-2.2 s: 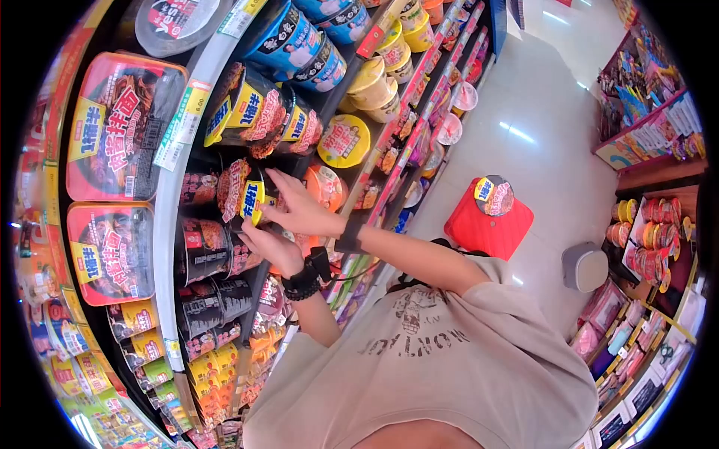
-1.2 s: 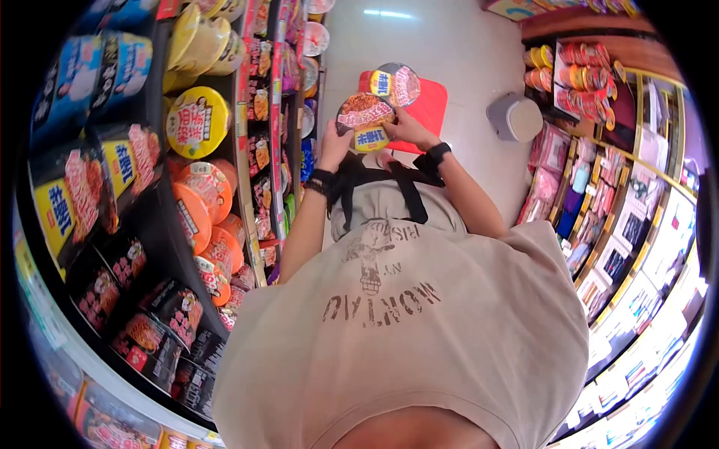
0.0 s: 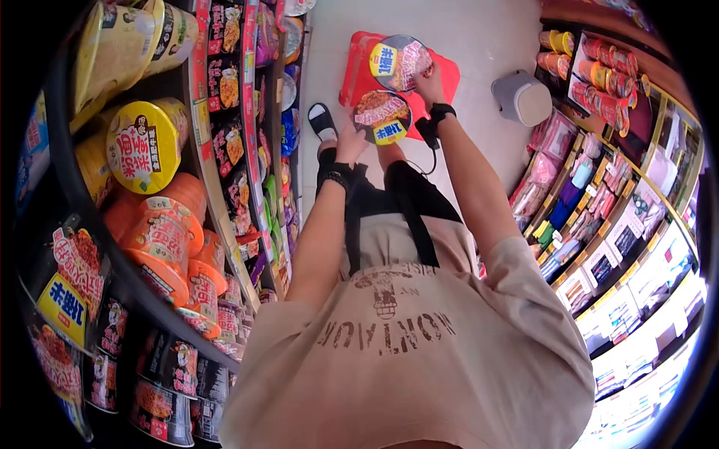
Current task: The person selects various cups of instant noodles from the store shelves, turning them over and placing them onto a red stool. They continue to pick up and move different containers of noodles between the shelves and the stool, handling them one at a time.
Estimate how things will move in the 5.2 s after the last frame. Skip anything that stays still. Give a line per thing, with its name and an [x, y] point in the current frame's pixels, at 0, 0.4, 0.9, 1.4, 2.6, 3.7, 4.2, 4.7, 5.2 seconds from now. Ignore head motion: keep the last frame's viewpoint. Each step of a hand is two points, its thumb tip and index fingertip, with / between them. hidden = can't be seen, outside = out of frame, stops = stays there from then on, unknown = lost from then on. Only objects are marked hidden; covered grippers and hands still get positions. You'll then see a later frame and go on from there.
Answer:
dark noodle cup with yellow and blue label: [400, 63] [385, 59] stops
dark noodle cup with yellow and blue label: hidden hidden hidden hidden hidden hidden hidden [309, 423] [471, 191]
left hand: [366, 129]/[357, 120] [360, 133]/[357, 128] [350, 127]/[349, 126] [345, 131]/[340, 120] [343, 131]/[338, 119] [102, 409]/[86, 403] [114, 434]/[87, 415] [341, 432]/outside [435, 218]/[421, 181]
right hand: [414, 70]/[427, 57] [400, 69]/[417, 59] [399, 110]/[403, 107] [398, 96]/[412, 81] [396, 97]/[396, 77] unknown

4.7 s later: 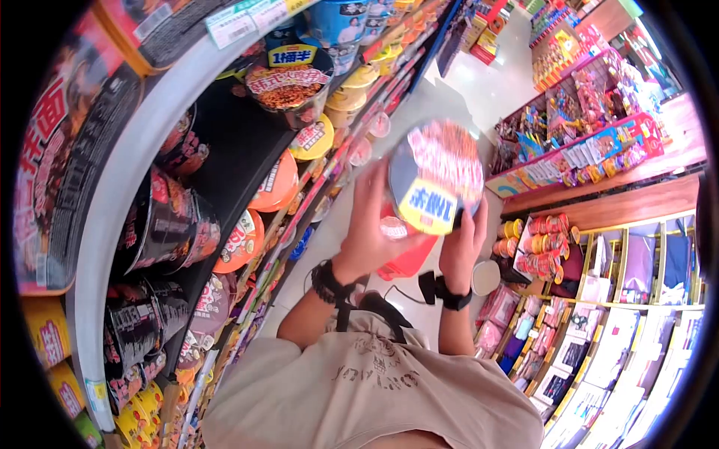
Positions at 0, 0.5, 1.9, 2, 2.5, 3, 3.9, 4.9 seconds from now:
dark noodle cup with yellow and blue label: [436, 176] [452, 244] [437, 228] stops
dark noodle cup with yellow and blue label: [289, 79] [289, 79] [289, 79] [289, 79] [289, 79] [315, 97] [438, 262] [417, 255]
left hand: [427, 233]/[384, 159] [433, 252]/[428, 232] [431, 236]/[428, 229] [438, 226]/[436, 221] [261, 142]/[252, 133] [306, 132]/[274, 114] [426, 271]/[414, 264] [414, 281]/[410, 284]
right hand: [465, 211]/[474, 188] [466, 256]/[469, 247] [468, 223]/[465, 221] [469, 218]/[462, 218] [357, 160]/[350, 142] [366, 116]/[362, 93] [461, 260]/[454, 257] [460, 259]/[455, 258]

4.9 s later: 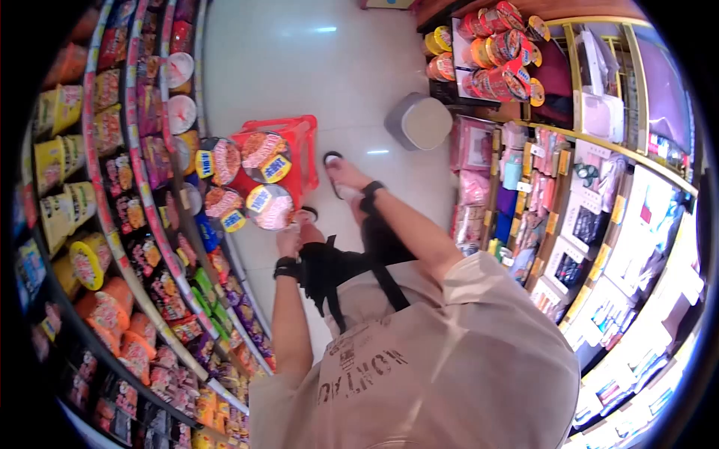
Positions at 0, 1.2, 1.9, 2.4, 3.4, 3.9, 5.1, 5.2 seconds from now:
dark noodle cup with yellow and blue label: hidden hidden [61, 361] [79, 375] [200, 162] stops
right hand: [324, 173]/[322, 169] [96, 409]/[85, 397] unknown

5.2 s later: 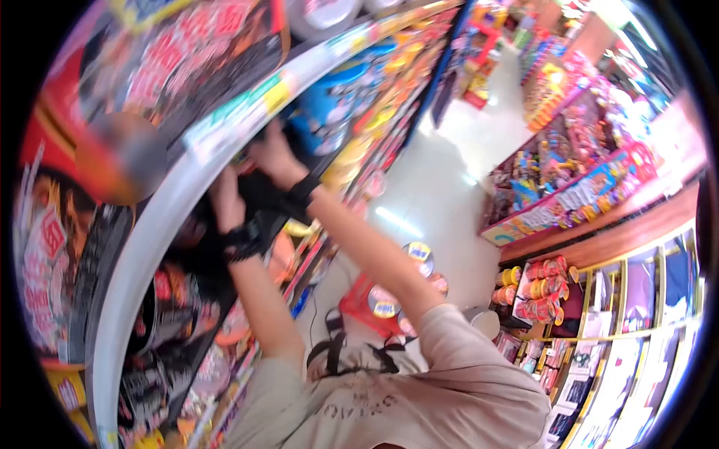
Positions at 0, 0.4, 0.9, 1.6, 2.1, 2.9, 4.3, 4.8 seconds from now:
dark noodle cup with yellow and blue label: [244, 161] [263, 168] [430, 283] [443, 287] stops
black noodle cup with pink lettering: [161, 312] [161, 312] [161, 312] [161, 312] [161, 312] [161, 312] [320, 311] [395, 298]
left hand: [222, 146]/[212, 142] [261, 204]/[217, 184] [419, 297]/[412, 267] [442, 292]/[437, 278] [437, 292]/[433, 280] [391, 314]/[389, 305] [284, 361]/[256, 324] [377, 301]/[379, 290]
right hand: [247, 132]/[260, 105] [293, 187]/[306, 150] [453, 306]/[458, 292] [457, 295]/[457, 292] [457, 296]/[456, 291] [437, 310]/[430, 308] [356, 356]/[376, 297] [406, 319]/[417, 303]

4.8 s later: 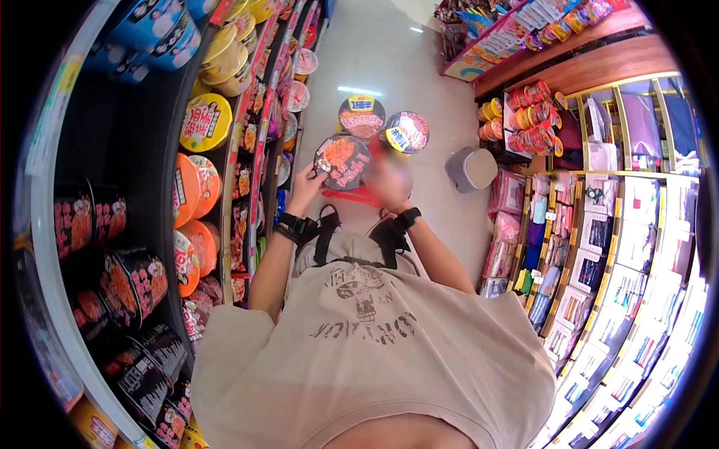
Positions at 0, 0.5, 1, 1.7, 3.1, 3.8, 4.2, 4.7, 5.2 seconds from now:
black noodle cup with pink lettering: [133, 283] [133, 283] [133, 283] [133, 283] [401, 177] [396, 177] stops
black noodle cup with pink lettering: [109, 217] [109, 217] [109, 217] [109, 217] [109, 217] [109, 217] [109, 217] [109, 217] [96, 223]
left hand: [326, 174]/[324, 161] [332, 174]/[327, 160] [325, 181]/[316, 173] [178, 309]/[155, 320] [387, 184]/[381, 163] [385, 175]/[378, 170] [381, 186]/[378, 176] [199, 211]/[189, 202] [74, 247]/[59, 255]
right hand: [361, 181]/[370, 158] [362, 172]/[366, 163] [369, 162]/[372, 150] [207, 273]/[185, 263] [424, 181]/[423, 180] [419, 175]/[417, 177] [424, 167]/[423, 166] [294, 225]/[287, 220] [74, 225]/[60, 183]

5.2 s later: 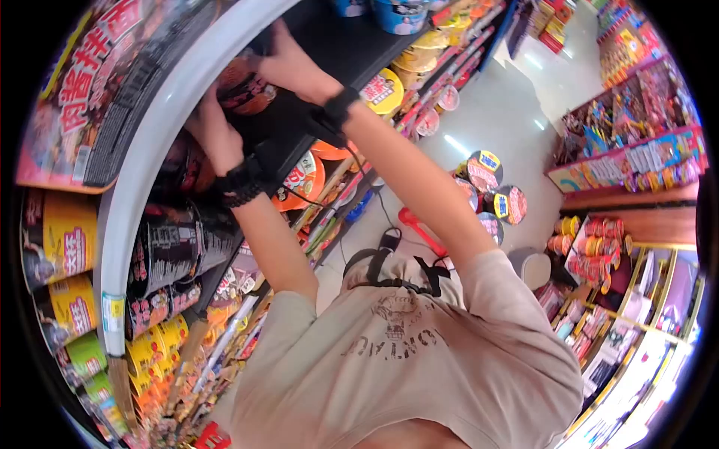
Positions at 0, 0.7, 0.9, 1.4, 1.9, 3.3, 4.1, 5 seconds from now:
black noodle cup with pink lettering: [242, 84] [380, 126] [460, 157] [491, 160] [491, 163] [498, 162] stops
black noodle cup with pink lettering: hidden [248, 84] [248, 84] [248, 84] [248, 84] [248, 91] [385, 113] [517, 207]
left hand: [217, 77]/[187, 72] [394, 176]/[351, 121] [453, 187]/[447, 141] [479, 166]/[484, 148] [483, 170]/[483, 148] [237, 95]/[215, 93] [364, 146]/[336, 122] [514, 203]/[512, 190]
right hand: [242, 60]/[255, 18] [445, 171]/[469, 124] [489, 194]/[509, 171] [509, 176]/[516, 166] [510, 183]/[513, 174] [276, 75]/[275, 60] [409, 152]/[440, 110] [538, 227]/[541, 222]

